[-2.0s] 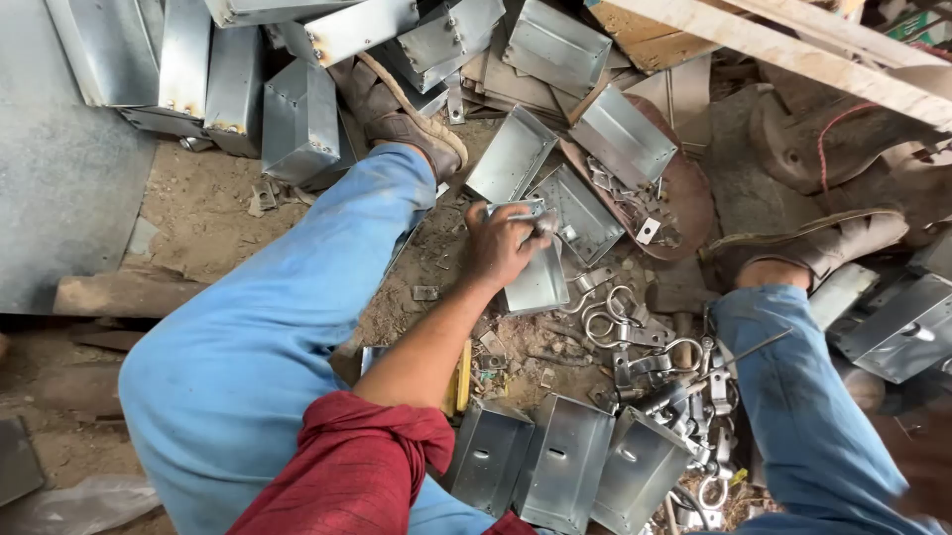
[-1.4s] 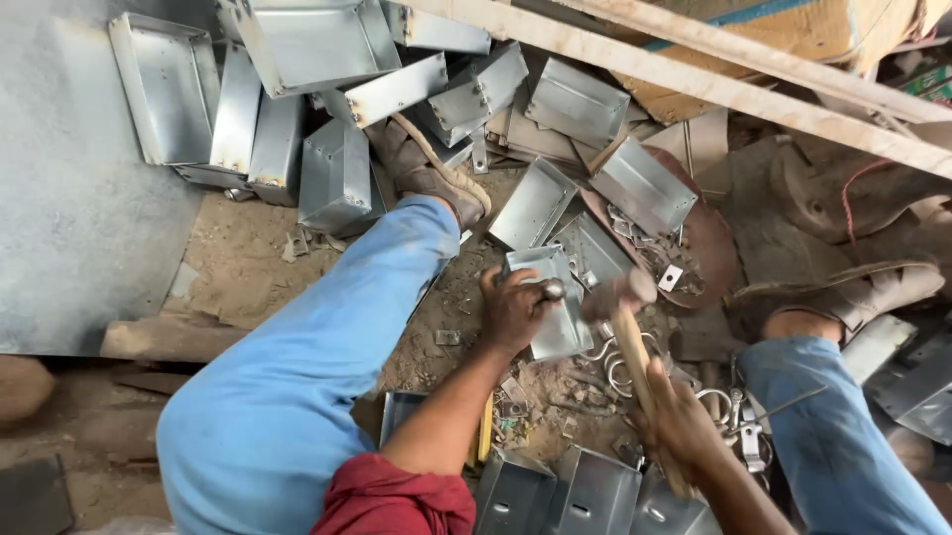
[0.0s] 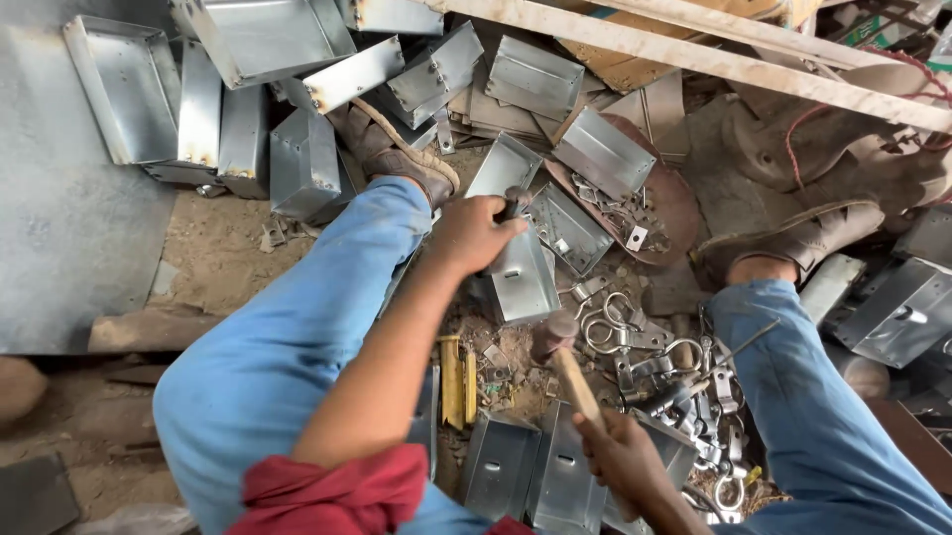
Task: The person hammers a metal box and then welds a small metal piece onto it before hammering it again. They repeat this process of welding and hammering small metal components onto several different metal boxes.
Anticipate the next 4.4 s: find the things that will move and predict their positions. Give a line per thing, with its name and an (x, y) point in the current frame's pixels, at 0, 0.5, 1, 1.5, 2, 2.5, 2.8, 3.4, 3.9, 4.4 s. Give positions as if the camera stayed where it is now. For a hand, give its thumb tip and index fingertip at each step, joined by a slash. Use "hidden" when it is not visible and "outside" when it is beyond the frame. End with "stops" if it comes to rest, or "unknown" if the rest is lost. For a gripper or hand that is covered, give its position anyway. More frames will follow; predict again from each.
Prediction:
wooden-handled hammer: (573, 377) (601, 365) (626, 366) (528, 401) (512, 408) (514, 410) (495, 419) (416, 400) (359, 386) (359, 386)
steel punch: (515, 202) (396, 399) hidden hidden hidden hidden hidden hidden hidden hidden
left hand: (525, 226)/(511, 222) (396, 408)/(388, 383) (431, 360)/(429, 351) (190, 349)/(203, 360) (397, 350)/(393, 357) (396, 361)/(391, 362) (356, 381)/(352, 376) (186, 449)/(174, 454) (523, 310)/(508, 296) (535, 310)/(537, 316)
right hand: (582, 417)/(584, 440) (597, 396)/(589, 414) (613, 387)/(608, 408) (538, 437)/(546, 455) (518, 449)/(536, 461) (522, 450)/(539, 465) (509, 448)/(525, 473) (372, 472)/(365, 428) (471, 452)/(466, 416) (686, 386)/(686, 365)

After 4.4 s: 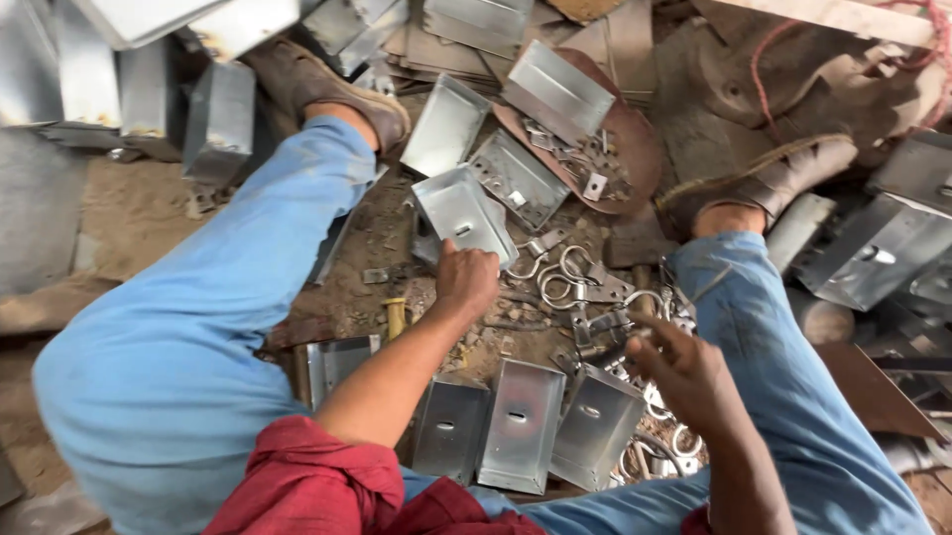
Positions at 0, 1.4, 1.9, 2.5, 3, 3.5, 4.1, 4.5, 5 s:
slotted galvanized metal box: (463, 217) (490, 219) stops
wooden-handled hammer: (300, 361) (327, 380) (325, 374) (361, 342) (531, 321) (542, 306) (595, 314) stops
metal ring clamp with tab: (604, 322) (604, 322) (604, 322) (604, 322) (604, 322) (604, 322) (595, 298) (553, 282) (513, 284)
left hand: (487, 269)/(490, 276) (338, 316)/(340, 315) (328, 323)/(327, 322) (365, 294)/(362, 286) (509, 286)/(477, 282) (482, 324)/(472, 303) (487, 321)/(482, 300) (537, 304)/(521, 258) (498, 263)/(488, 293)
right hand: (634, 344)/(638, 322) (578, 396)/(579, 355) (579, 399)/(575, 357) (571, 387)/(574, 355) (544, 374)/(554, 365) (565, 340)/(578, 334) (560, 299)/(560, 290) (566, 270)/(563, 282) (504, 287)/(509, 298)

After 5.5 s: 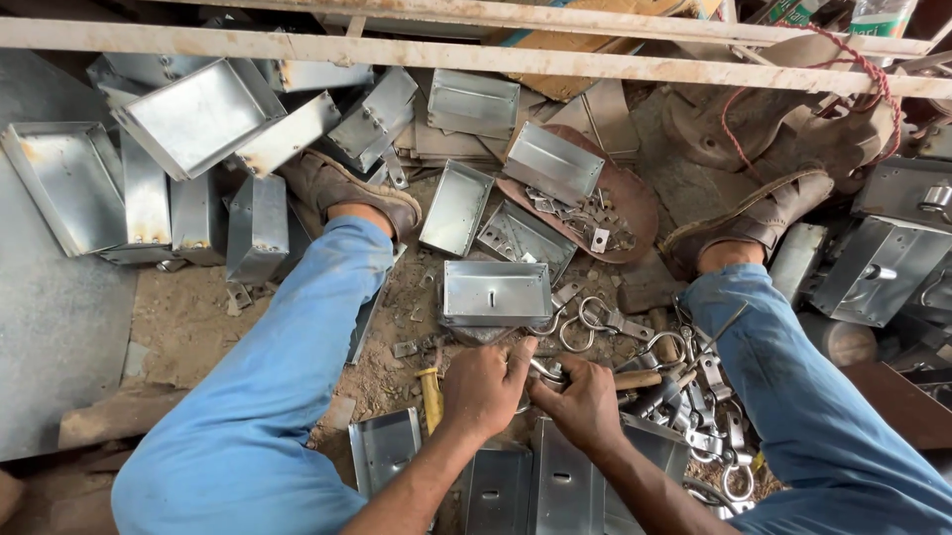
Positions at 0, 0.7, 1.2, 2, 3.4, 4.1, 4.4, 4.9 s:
wooden-handled hammer: (628, 380) (628, 380) (572, 395) (567, 392) (538, 304) (527, 295) (551, 276) (517, 302)
metal ring clamp with tab: (544, 370) (532, 374) (502, 286) (490, 280) (477, 283) (488, 286) stops
left hand: (533, 343)/(500, 392) (520, 339)/(520, 355) (478, 261)/(482, 268) (475, 258)/(476, 260) (475, 276)/(474, 270) stops
right hand: (535, 381)/(549, 385) (541, 373)/(541, 378) (603, 390)/(605, 373) (612, 392)/(617, 380) (552, 346)/(565, 366) (537, 324)/(550, 345) (547, 317)/(554, 342) (532, 331)/(544, 355)

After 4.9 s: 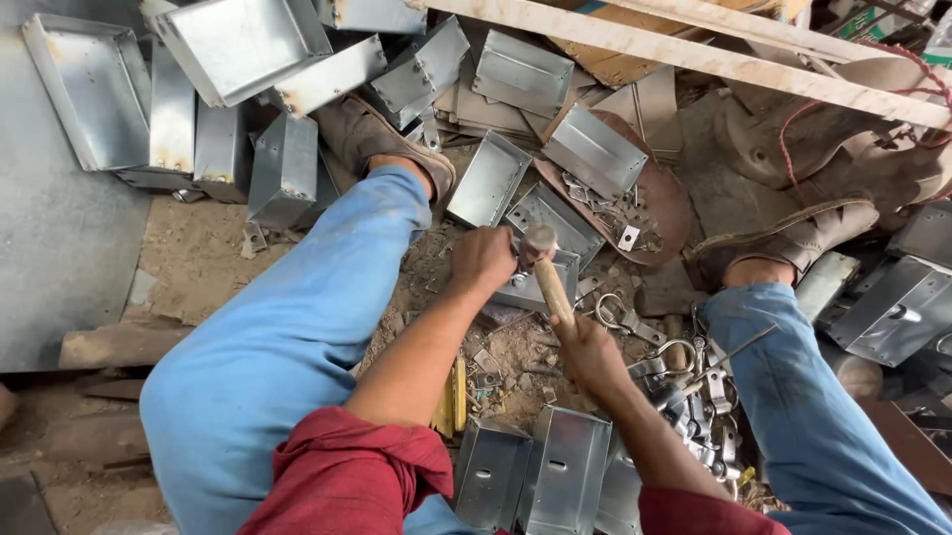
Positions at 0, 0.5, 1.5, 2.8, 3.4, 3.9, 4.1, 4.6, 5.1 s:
slotted galvanized metal box: (538, 282) (533, 270) (526, 261) (518, 274) (540, 290) (507, 270) stops
wooden-handled hammer: (550, 285) (632, 313) (598, 326) (596, 330) (580, 307) (575, 296) (538, 288) stops
metal ring clamp with tab: (519, 265) hidden hidden (512, 278) (536, 300) (502, 281) stops
left hand: (507, 249)/(506, 247) (566, 271)/(502, 227) (557, 310)/(527, 218) (499, 302)/(522, 283) (502, 326)/(519, 318) (498, 333)/(501, 288) (494, 324)/(500, 286) (493, 320)/(495, 292) (500, 323)/(501, 294)
right hand: (561, 318)/(567, 343) (629, 350)/(620, 371) (599, 355)/(583, 375) (598, 359)/(586, 374) (587, 345)/(590, 373) (584, 336)/(587, 365) (559, 319)/(569, 339) (551, 317)/(559, 339) (549, 314)/(557, 333)

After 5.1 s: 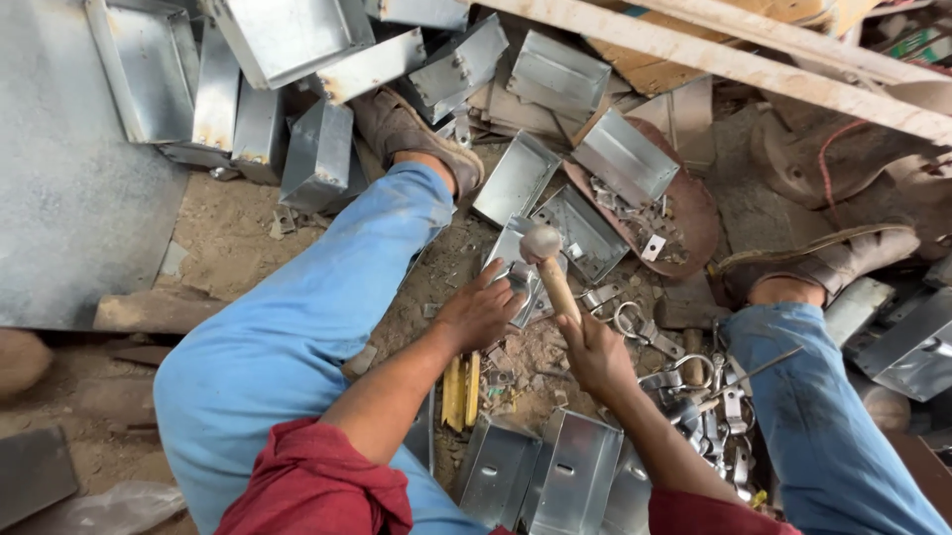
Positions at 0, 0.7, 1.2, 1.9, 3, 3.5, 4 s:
slotted galvanized metal box: (518, 270) (516, 271) (516, 270) (514, 271) (509, 261) (507, 251) (491, 252)
wooden-handled hammer: (555, 282) (541, 286) (551, 281) (546, 282) (623, 336) (641, 343) (641, 343)
metal ring clamp with tab: (519, 275) (519, 275) (519, 275) (519, 275) (517, 275) (549, 254) (535, 247)
left hand: (512, 321)/(515, 292) (509, 328)/(509, 298) (511, 322)/(514, 293) (501, 314)/(512, 292) (529, 316)/(501, 288) (478, 206)/(486, 237) (458, 204)/(465, 232)
right hand: (561, 314)/(567, 334) (551, 320)/(560, 327) (555, 313)/(568, 333) (558, 318)/(564, 324) (643, 358)/(655, 352) (739, 356)/(742, 350) (833, 416)/(813, 416)

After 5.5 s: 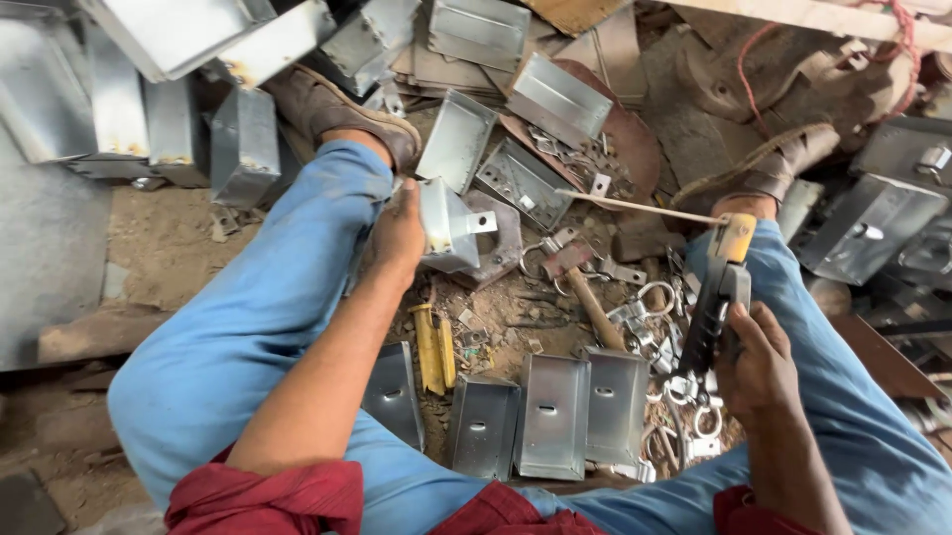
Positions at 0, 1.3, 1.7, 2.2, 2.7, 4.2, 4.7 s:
yellow and black welding electrode holder: (720, 294) (572, 311) (564, 333) (564, 328) (570, 327) (577, 328) (567, 324)
left hand: (411, 181)/(420, 209) (418, 186)/(428, 235) (421, 187)/(432, 238) (424, 187)/(436, 235) (426, 187)/(433, 226) (427, 206)/(416, 188) (422, 186)/(419, 202)
right hand: (731, 313)/(718, 307) (539, 359)/(591, 304) (534, 372)/(584, 314) (538, 370)/(589, 316) (542, 372)/(592, 321) (540, 361)/(580, 321) (538, 367)/(579, 313)

